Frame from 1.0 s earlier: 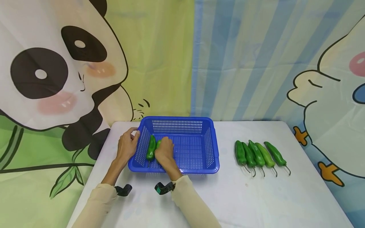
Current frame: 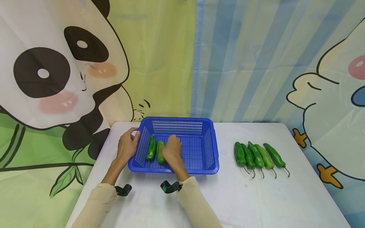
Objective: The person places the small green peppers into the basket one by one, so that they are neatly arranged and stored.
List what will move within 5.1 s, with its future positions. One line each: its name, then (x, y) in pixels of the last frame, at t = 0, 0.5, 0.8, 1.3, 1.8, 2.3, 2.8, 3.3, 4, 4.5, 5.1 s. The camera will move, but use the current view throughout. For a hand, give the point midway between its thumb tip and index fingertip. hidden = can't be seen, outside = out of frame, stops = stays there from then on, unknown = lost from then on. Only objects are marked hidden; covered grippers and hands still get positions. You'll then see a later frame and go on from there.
right hand: (162, 146) (169, 141) (176, 135) (187, 133) (203, 133) (218, 133) (227, 137) (233, 142) (239, 149) (239, 151) (236, 152)

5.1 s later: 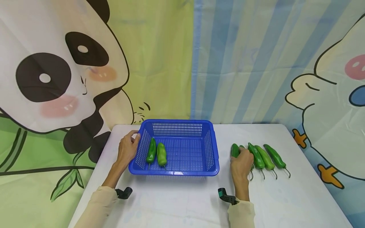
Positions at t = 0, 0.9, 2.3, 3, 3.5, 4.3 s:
short dark green pepper: (235, 153) (232, 153) (231, 146) (233, 143) (229, 140) (217, 137)
right hand: (236, 153) (233, 152) (234, 144) (236, 141) (233, 138) (221, 136)

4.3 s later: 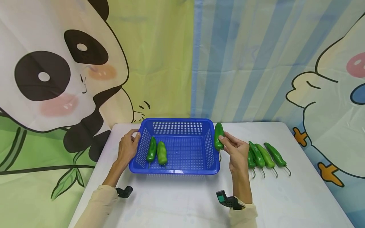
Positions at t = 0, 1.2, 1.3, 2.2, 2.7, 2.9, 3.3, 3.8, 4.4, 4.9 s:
short dark green pepper: (218, 136) (204, 136) (203, 136) (186, 134) (180, 135) (179, 135) (175, 138) (172, 143) stops
right hand: (222, 135) (206, 135) (205, 135) (187, 133) (181, 133) (180, 133) (175, 136) (171, 140) (171, 143) (171, 145)

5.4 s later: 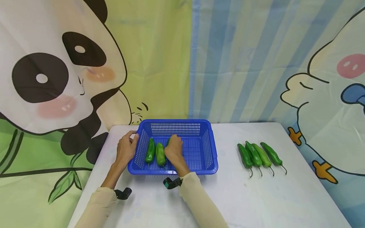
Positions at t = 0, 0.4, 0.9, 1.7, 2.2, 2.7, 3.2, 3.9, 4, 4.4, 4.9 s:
right hand: (168, 147) (167, 147) (168, 147) (175, 138) (191, 130) (204, 129) (219, 129) (234, 137) (235, 139) (241, 145) (244, 152)

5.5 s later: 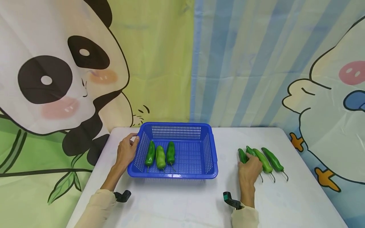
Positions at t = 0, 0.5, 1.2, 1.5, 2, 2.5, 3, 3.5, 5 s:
tapered dark green pepper: (243, 157) (243, 158) (240, 158) (236, 157) (230, 153) (227, 150) (221, 147) (211, 141) (191, 141)
right hand: (244, 159) (243, 159) (242, 156) (239, 155) (234, 152) (233, 150) (229, 146) (219, 142) (195, 140)

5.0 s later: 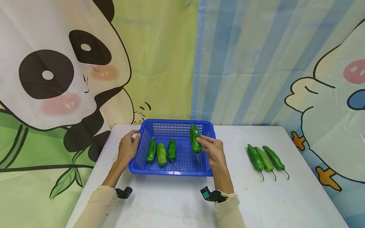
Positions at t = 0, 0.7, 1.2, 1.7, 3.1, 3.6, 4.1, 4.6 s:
tapered dark green pepper: (195, 139) (187, 141) (182, 143) (181, 145) (178, 150) (179, 149) (181, 151) (182, 152)
right hand: (197, 138) (187, 139) (182, 141) (180, 143) (178, 149) (179, 150) (181, 149) (186, 143)

